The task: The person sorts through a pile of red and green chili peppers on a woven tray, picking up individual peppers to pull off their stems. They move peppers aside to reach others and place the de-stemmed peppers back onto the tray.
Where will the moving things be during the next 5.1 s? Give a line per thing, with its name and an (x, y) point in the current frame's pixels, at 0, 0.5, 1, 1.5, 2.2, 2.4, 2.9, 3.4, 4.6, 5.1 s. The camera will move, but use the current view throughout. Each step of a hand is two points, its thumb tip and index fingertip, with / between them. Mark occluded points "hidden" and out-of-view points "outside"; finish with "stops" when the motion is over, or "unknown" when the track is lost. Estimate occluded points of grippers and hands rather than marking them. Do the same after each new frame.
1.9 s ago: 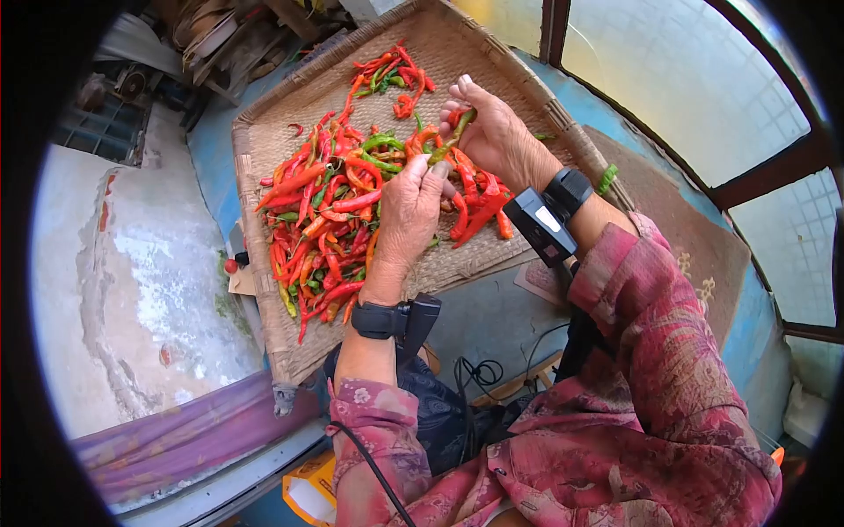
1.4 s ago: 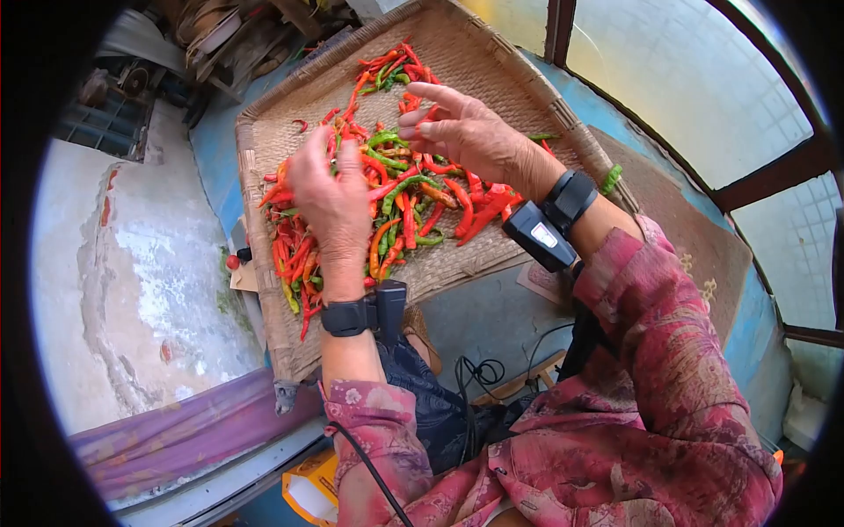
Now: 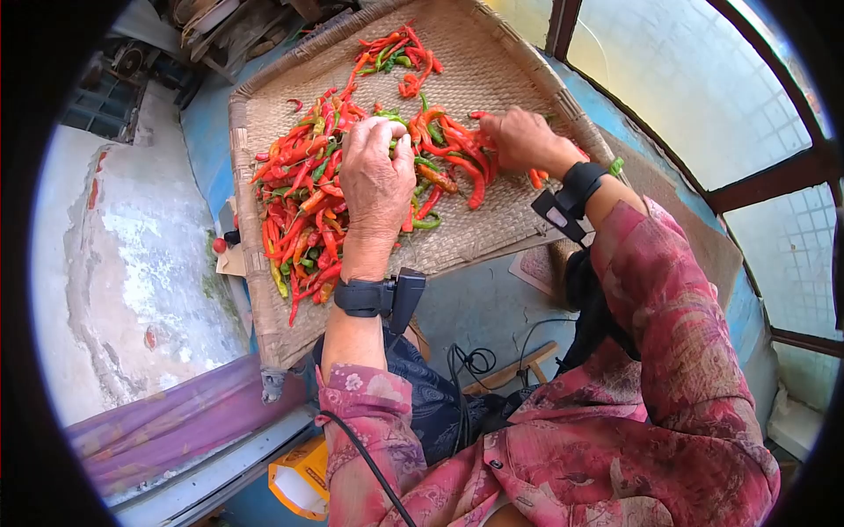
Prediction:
bunch of red and orange chilies: (498, 152) (507, 121) (477, 171) (478, 146) (478, 126) (499, 104) (467, 142) (480, 133) (471, 154) (475, 151)
plump red chili pepper: hidden hidden (444, 110) (313, 105) hidden hidden hidden hidden hidden hidden
long green chili pepper: hidden (519, 155) (509, 194) (508, 181) (474, 169) (400, 119) (374, 115) stops
yellow-green chili pepper: hidden hidden hidden hidden hidden (483, 84) (434, 119) (331, 99) (314, 123) (314, 123)
left hand: (403, 142)/(398, 131) (443, 135)/(442, 137) (441, 123)/(421, 110) (334, 116)/(323, 120) (443, 135)/(445, 140) (343, 114)/(346, 112) (450, 123)/(432, 120) (312, 119)/(305, 123) (466, 142)/(462, 150) (461, 152)/(470, 150)
right hand: (503, 150)/(498, 136) (484, 90)/(485, 79) (434, 139)/(430, 127) (449, 117)/(450, 106) (454, 79)/(461, 68) (486, 66)/(493, 58) (432, 95)/(436, 86) (453, 83)/(457, 78) (437, 79)/(438, 99) (441, 78)/(449, 96)

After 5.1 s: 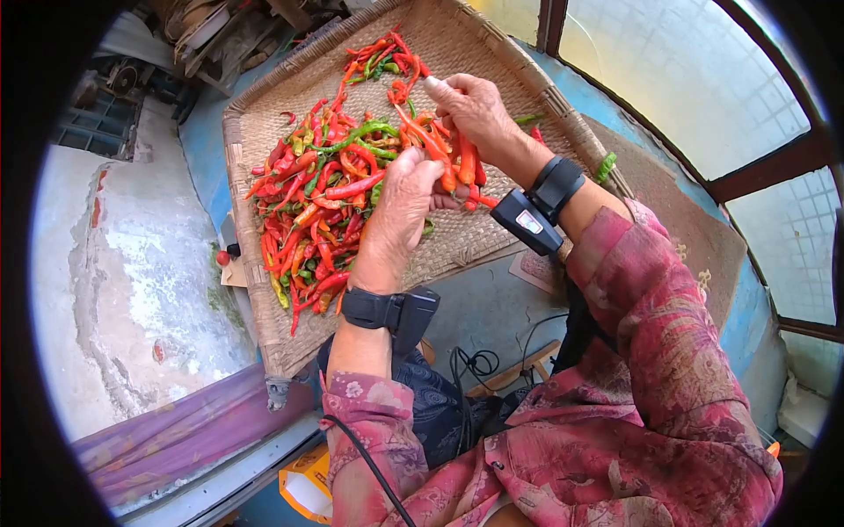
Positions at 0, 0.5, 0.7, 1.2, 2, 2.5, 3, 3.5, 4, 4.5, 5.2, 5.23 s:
bunch of red and orange chilies: (460, 157) (472, 130) (450, 149) (427, 135) (420, 131) (365, 129) (392, 127) (295, 151) hidden hidden hidden hidden
long red chili pepper: hidden hidden hidden hidden hidden (454, 128) (407, 96) (445, 119) (410, 130) (274, 160) hidden hidden
bunch of long orange-red chilies: hidden hidden hidden hidden hidden hidden hidden (456, 158) (456, 158) (456, 158) (402, 154) (395, 149)
left hand: (444, 160)/(455, 157) (336, 130)/(319, 139) (456, 146)/(466, 153) (410, 135)/(431, 142) (434, 159)/(440, 157) (387, 139)/(388, 143) (391, 139)/(417, 147) (318, 137)/(360, 131) (417, 153)/(412, 148) (268, 159)/(286, 160) (339, 141)/(343, 144) (343, 142)/(346, 144)
right hand: (421, 86)/(432, 103) (451, 61)/(453, 78) (419, 82)/(420, 98) (400, 125)/(407, 130) (399, 141)/(397, 146) (435, 107)/(441, 123) (402, 127)/(395, 136) (437, 86)/(442, 101) (408, 110)/(403, 125) (436, 142)/(461, 101) (406, 146)/(402, 123) (406, 145)/(401, 119)

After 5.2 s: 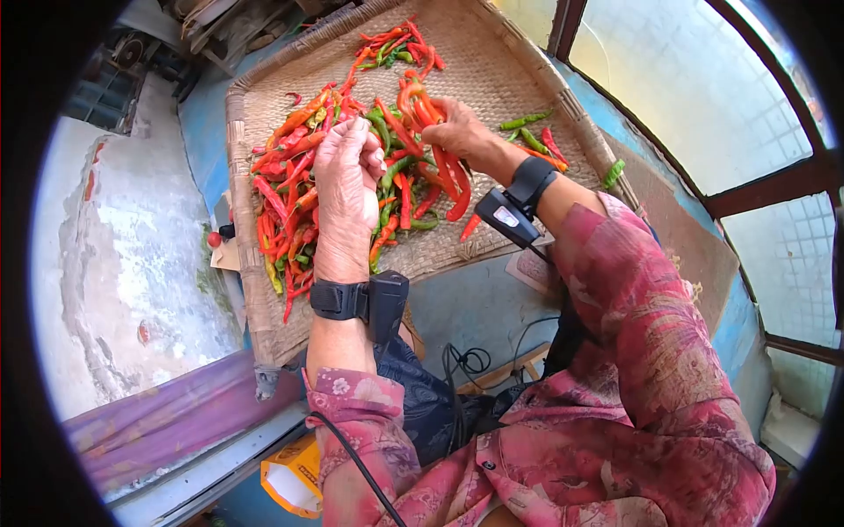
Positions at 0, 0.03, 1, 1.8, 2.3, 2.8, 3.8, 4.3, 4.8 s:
bunch of long orange-red chilies: (433, 136) (427, 129) (485, 65) (429, 115) (358, 112) (413, 129) (413, 133) (411, 138) (409, 142)
tapered orange chili pepper: hidden hidden hidden hidden hidden (386, 120) (405, 117) hidden hidden
left hand: (356, 121)/(359, 125) (359, 122)/(362, 126) (279, 124)/(268, 122) (367, 123)/(397, 115) (317, 123)/(337, 117) (394, 134)/(397, 116) (397, 130)/(394, 115) (385, 130)/(385, 124) (370, 131)/(384, 125)
right hand: (420, 134)/(416, 112) (420, 133)/(416, 107) (447, 111)/(437, 80) (405, 181)/(378, 114) (421, 124)/(421, 133) (497, 80)/(498, 78) (425, 143)/(427, 134) (451, 107)/(454, 97) (457, 87)/(469, 90)

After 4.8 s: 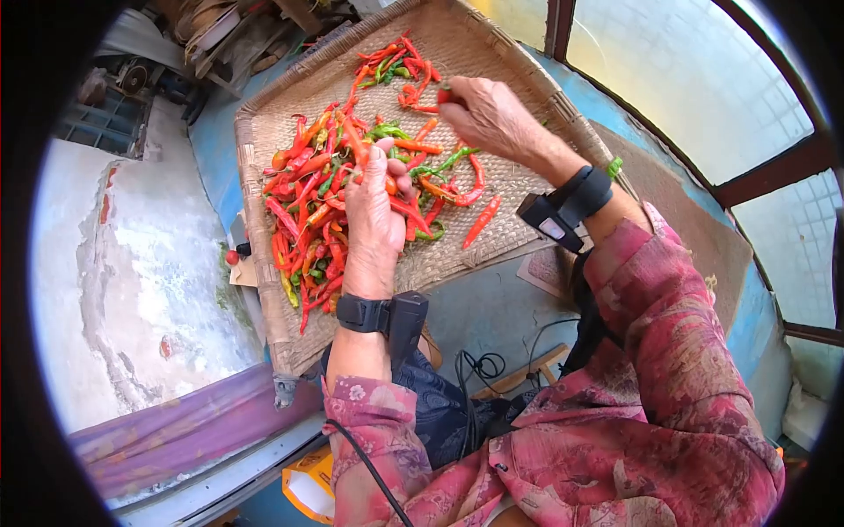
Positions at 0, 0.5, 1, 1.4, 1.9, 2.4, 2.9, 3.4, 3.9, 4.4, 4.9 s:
bunch of long orange-red chilies: (378, 171) (413, 196) hidden hidden hidden hidden hidden hidden hidden hidden hidden
slender orange-red chili pepper: (353, 138) (412, 127) (473, 84) (485, 118) (485, 118) hidden hidden hidden hidden hidden hidden
thin-stemmed red chili pepper: (410, 212) (427, 228) (410, 223) (388, 179) (489, 68) hidden hidden hidden hidden hidden hidden
curved red chili pepper: (476, 180) (476, 180) (476, 180) (476, 180) (476, 180) (460, 158) (399, 132) (427, 79) (501, 119) hidden hidden
dark green chili pepper: hidden hidden hidden hidden hidden hidden hidden hidden (419, 151) (441, 98) (460, 82)
glossy red chili pepper: hidden hidden hidden hidden hidden hidden (428, 177) (420, 189) (404, 176) (415, 188) (418, 184)
brownish orange chili pepper: hidden hidden hidden hidden hidden hidden hidden (399, 161) (371, 155) (389, 161) (386, 161)
left hand: (367, 151)/(381, 144) (407, 148)/(425, 147) (374, 144)/(402, 145) (353, 145)/(393, 133) (452, 206)/(456, 172) (435, 183)/(434, 163) (421, 168)/(418, 156) (411, 166)/(411, 150) (394, 149)/(394, 128) (413, 162)/(416, 141) (414, 156)/(415, 139)
right hand: (445, 103)/(458, 104) (404, 141)/(410, 158) (467, 80)/(478, 82) (402, 188)/(418, 180) (493, 80)/(506, 80) (477, 103)/(481, 102) (410, 146)/(407, 139) (438, 72)/(436, 87) (430, 161)/(419, 148) (446, 76)/(438, 88) (468, 67)/(449, 74)

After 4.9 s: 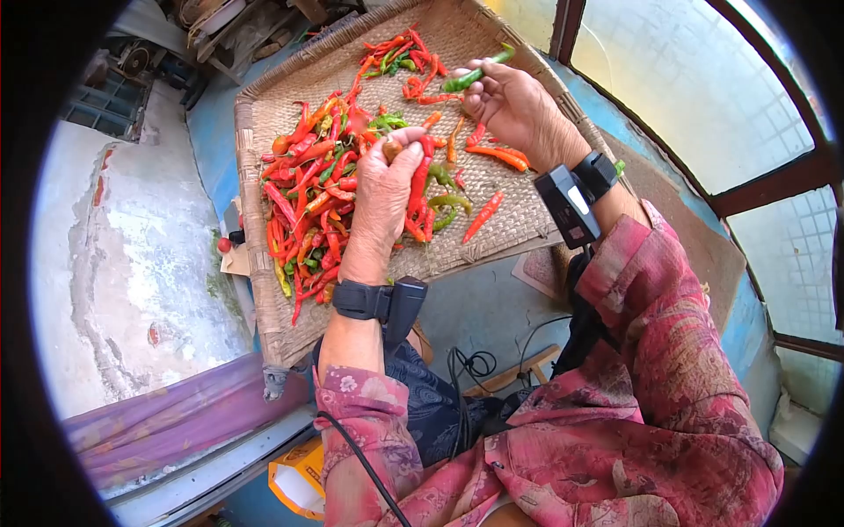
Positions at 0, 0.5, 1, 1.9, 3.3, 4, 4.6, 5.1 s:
dark green chili pepper: (472, 75) (526, 143) hidden hidden hidden hidden hidden hidden
glossy red chili pepper: (419, 177) (413, 166) (477, 121) (477, 121) (477, 121) hidden hidden hidden
brownish orange chili pepper: (392, 150) (379, 149) (376, 157) (484, 82) hidden hidden hidden hidden
handful of green and red chilies: hidden hidden hidden hidden (431, 167) (336, 141) (395, 131) (380, 136)
curled green chili pepper: hidden hidden hidden hidden hidden (343, 134) (417, 132) (452, 119)
left hand: (421, 146)/(422, 130) (404, 134)/(403, 130) (364, 135)/(363, 133) (354, 146)/(353, 140) (435, 204)/(447, 188) (354, 148)/(334, 135) (420, 154)/(405, 129) (394, 146)/(386, 132)
right hand: (480, 60)/(461, 66) (409, 149)/(421, 148) (482, 81)/(487, 74) (507, 96)/(512, 85) (500, 92)/(504, 92) (436, 157)/(444, 154) (426, 143)/(433, 148) (448, 106)/(452, 122)

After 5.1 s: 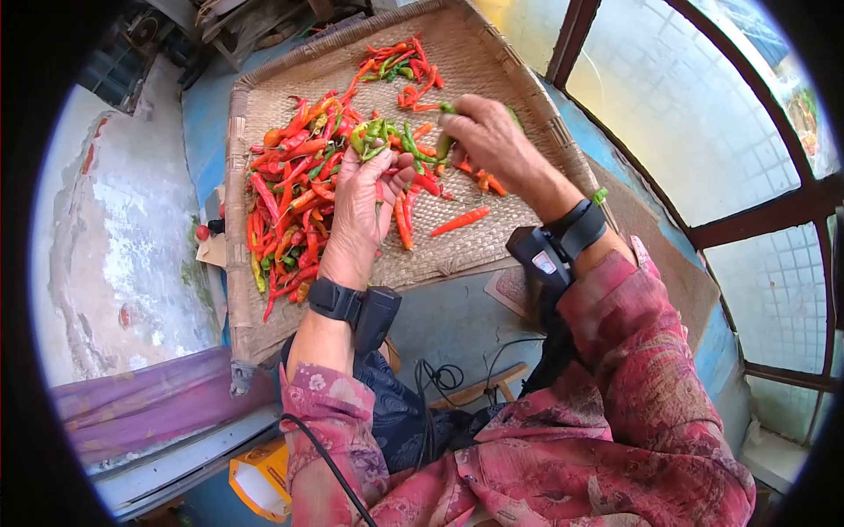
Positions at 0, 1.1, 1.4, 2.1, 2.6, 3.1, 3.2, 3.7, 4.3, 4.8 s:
handful of green and red chilies: (373, 140) (423, 176) (422, 194) (349, 164) hidden hidden hidden hidden hidden hidden
pale green chili pepper: hidden (424, 158) (460, 107) hidden hidden hidden hidden hidden hidden hidden
bent red chili pepper: hidden hidden (430, 200) (457, 113) (511, 122) hidden hidden hidden hidden hidden
pointed orange chili pepper: hidden hidden hidden hidden hidden (431, 130) (431, 130) (431, 130) (453, 94) (505, 103)
handful of red and green chilies: hidden hidden hidden hidden hidden (431, 171) (431, 172) (412, 155) (368, 166) (366, 161)
left hand: (385, 152)/(379, 137) (437, 175)/(438, 178) (412, 159)/(418, 145) (326, 138)/(334, 133) (409, 141)/(407, 135) (416, 190)/(433, 136) (414, 192)/(431, 146) (409, 159)/(406, 148) (375, 155)/(368, 153) (375, 146)/(363, 140)
right hand: (444, 118)/(445, 134) (423, 146)/(444, 151) (455, 94)/(453, 112) (451, 129)/(459, 138) (426, 161)/(444, 160) (504, 96)/(510, 97) (503, 98)/(507, 99) (475, 113)/(478, 112) (453, 71)/(449, 101) (409, 179)/(413, 165)

